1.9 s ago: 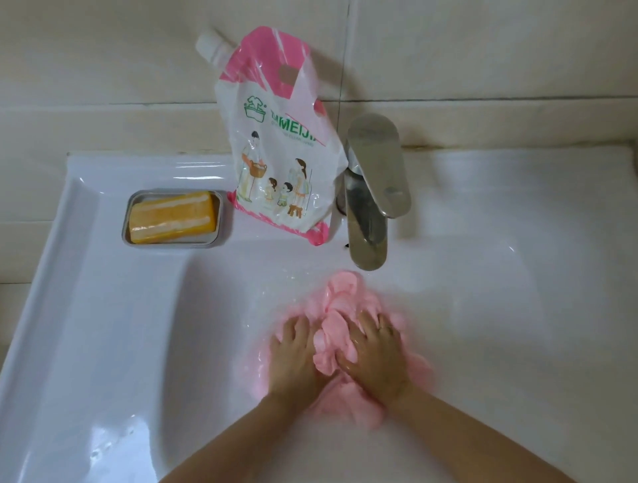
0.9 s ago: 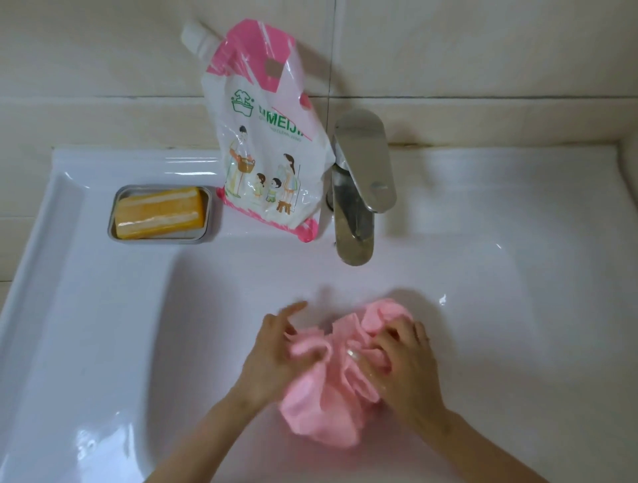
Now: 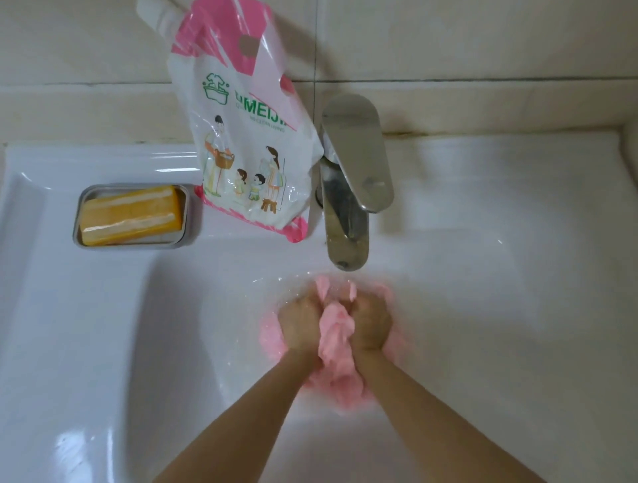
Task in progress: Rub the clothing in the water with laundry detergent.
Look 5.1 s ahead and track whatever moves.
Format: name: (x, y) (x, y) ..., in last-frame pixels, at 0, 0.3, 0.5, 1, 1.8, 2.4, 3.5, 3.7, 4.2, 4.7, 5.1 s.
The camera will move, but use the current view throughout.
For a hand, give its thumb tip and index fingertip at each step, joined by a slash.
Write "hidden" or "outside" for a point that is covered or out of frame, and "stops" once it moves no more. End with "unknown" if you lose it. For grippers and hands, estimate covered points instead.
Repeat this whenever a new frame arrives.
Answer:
pink garment: (335, 344) (348, 358) (336, 351) (335, 334) (343, 355) (342, 360) (333, 346) (338, 347) (329, 366) (328, 342) (332, 354)
left hand: (328, 295)/(323, 308) (336, 358)/(325, 319) (354, 402)/(314, 333) (321, 361)/(313, 321) (304, 416)/(325, 346) (328, 306)/(325, 300) (325, 290)/(321, 306) (315, 280)/(309, 272) (337, 363)/(317, 332) (322, 306)/(305, 303) (310, 291)/(293, 291)
right hand: (343, 287)/(339, 303) (364, 329)/(366, 319) (338, 352)/(352, 299) (351, 322)/(353, 298) (379, 379)/(370, 349) (352, 296)/(360, 314) (344, 280)/(345, 293) (362, 281)/(365, 267) (335, 357)/(340, 325) (337, 299)/(345, 315) (338, 314)/(345, 280)

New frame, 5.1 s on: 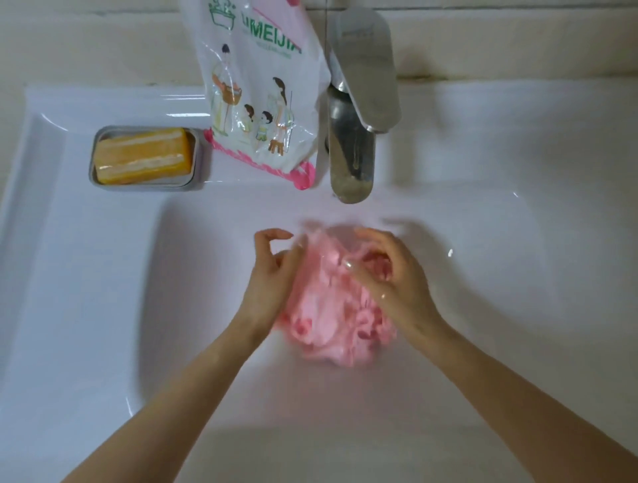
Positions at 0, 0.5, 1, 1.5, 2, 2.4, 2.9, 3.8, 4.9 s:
pink garment: (334, 299) (332, 321) (324, 287) (332, 314) (330, 304) (332, 290) (327, 309) (335, 282) (331, 294)
left hand: (314, 234)/(299, 237) (324, 288)/(316, 270) (334, 243)/(324, 248) (344, 317)/(317, 270) (326, 266)/(327, 265) (345, 236)/(338, 229) (329, 329)/(315, 277) (337, 228)/(336, 237) (312, 270)/(312, 260)
right hand: (342, 259)/(351, 229) (331, 283)/(338, 269) (345, 233)/(347, 250) (332, 303)/(337, 270) (345, 263)/(349, 266) (351, 234)/(354, 257) (326, 310)/(332, 278) (350, 226)/(350, 249) (338, 256)/(353, 261)

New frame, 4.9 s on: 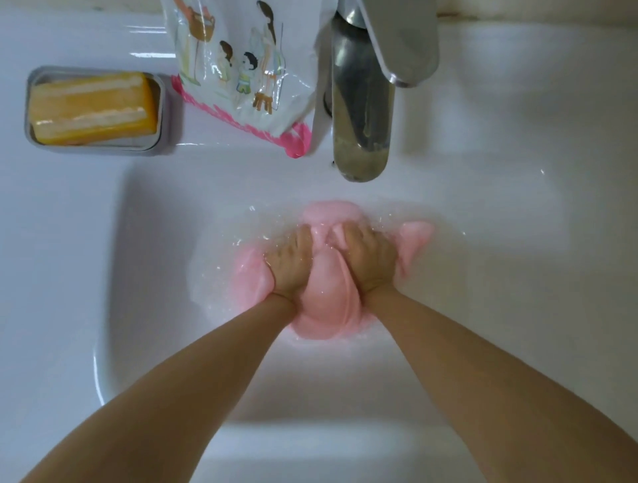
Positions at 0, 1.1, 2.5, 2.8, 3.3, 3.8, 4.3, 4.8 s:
pink garment: (326, 274) (335, 284) (331, 306) (330, 288) (327, 307) (329, 303) (331, 282) (327, 334)
left hand: (305, 248)/(305, 237) (325, 283)/(316, 250) (329, 280)/(321, 257) (321, 264)/(319, 249) (300, 238)/(289, 221) (327, 290)/(312, 265) (288, 280)/(281, 280) (322, 371)/(317, 284)
right hand: (334, 233)/(350, 238) (346, 261)/(348, 240) (327, 271)/(337, 254) (333, 236)/(343, 236) (361, 238)/(364, 220) (341, 261)/(347, 246) (353, 223)/(357, 240) (325, 320)/(325, 270)

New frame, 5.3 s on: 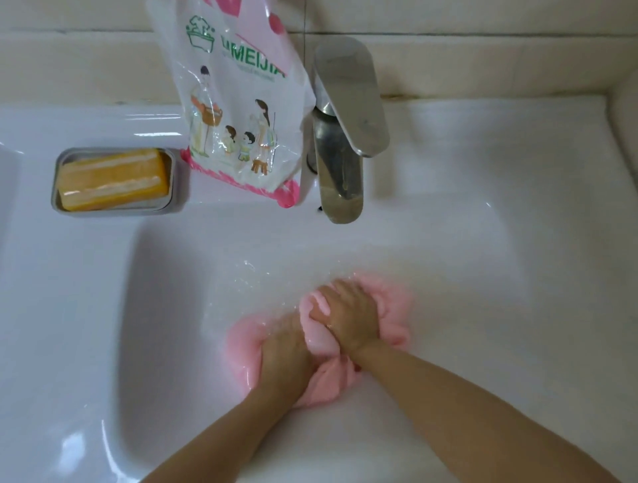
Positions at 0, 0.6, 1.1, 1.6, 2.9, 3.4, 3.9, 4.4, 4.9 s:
pink garment: (321, 341) (323, 338) (326, 338) (333, 325) (273, 350) (274, 337) (274, 349) (272, 335) (284, 344)
left hand: (329, 352)/(310, 338) (329, 347)/(306, 311) (333, 353)/(316, 322) (267, 335)/(231, 280) (287, 343)/(278, 301) (297, 365)/(289, 320) (298, 374)/(272, 327) (290, 374)/(268, 343) (290, 354)/(278, 325)
right hand: (316, 302)/(323, 310) (314, 302)/(322, 308) (317, 305)/(323, 313) (393, 277)/(409, 271) (284, 322)/(296, 313) (299, 283)/(310, 285) (287, 325)/(299, 312) (293, 272)/(311, 252) (294, 317)/(302, 320)

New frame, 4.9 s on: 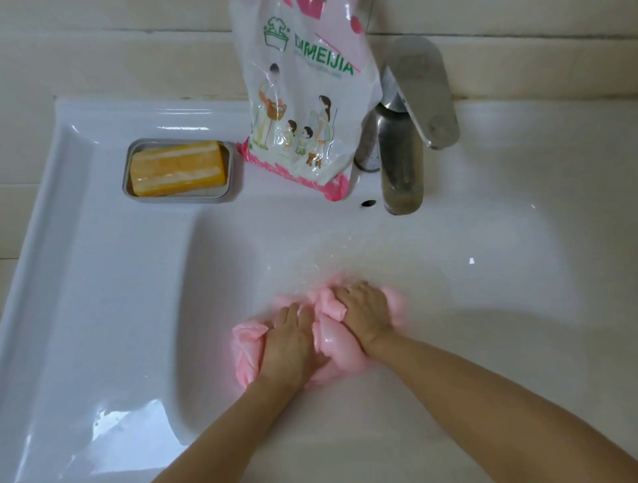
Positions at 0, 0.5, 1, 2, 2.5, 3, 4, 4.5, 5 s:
pink garment: (319, 334) (317, 335) (320, 333) (360, 328) (359, 318) (336, 280) (334, 320) (331, 317) (338, 313)
left hand: (326, 344)/(313, 316) (327, 358)/(312, 307) (325, 345)/(308, 303) (325, 354)/(285, 321) (301, 365)/(280, 322) (316, 378)/(288, 356) (346, 325)/(328, 300) (347, 343)/(323, 307) (323, 360)/(320, 300)
right hand: (330, 308)/(336, 312) (351, 332)/(352, 294) (329, 297)/(329, 291) (430, 286)/(445, 273) (336, 325)/(340, 312) (366, 311)/(372, 301) (334, 313)/(342, 304) (336, 264)/(347, 287) (336, 273)/(341, 281)

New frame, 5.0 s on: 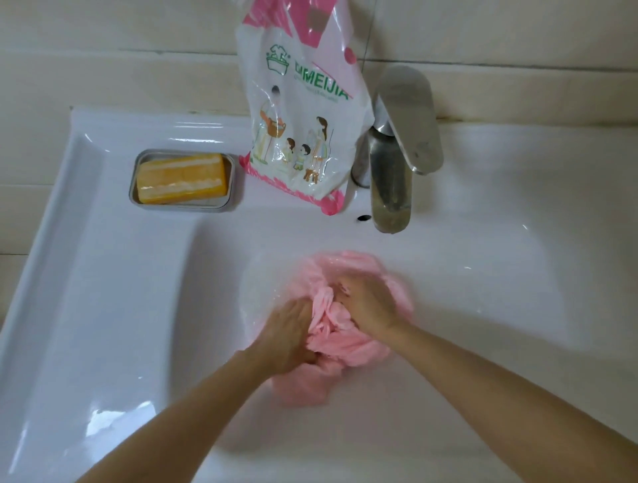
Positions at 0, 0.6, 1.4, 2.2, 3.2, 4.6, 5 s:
pink garment: (331, 324) (345, 316) (332, 341) (325, 334) (336, 335) (315, 345) (316, 346)
left hand: (314, 369)/(315, 310) (370, 304)/(345, 281) (327, 345)/(320, 332) (321, 359)/(306, 333) (334, 371)/(333, 339) (323, 348)/(314, 318) unknown
right hand: (331, 285)/(335, 292) (296, 387)/(323, 350) (317, 332)/(324, 337) (319, 300)/(323, 309) (370, 275)/(398, 279) (312, 317)/(316, 321) (304, 333)/(312, 320)

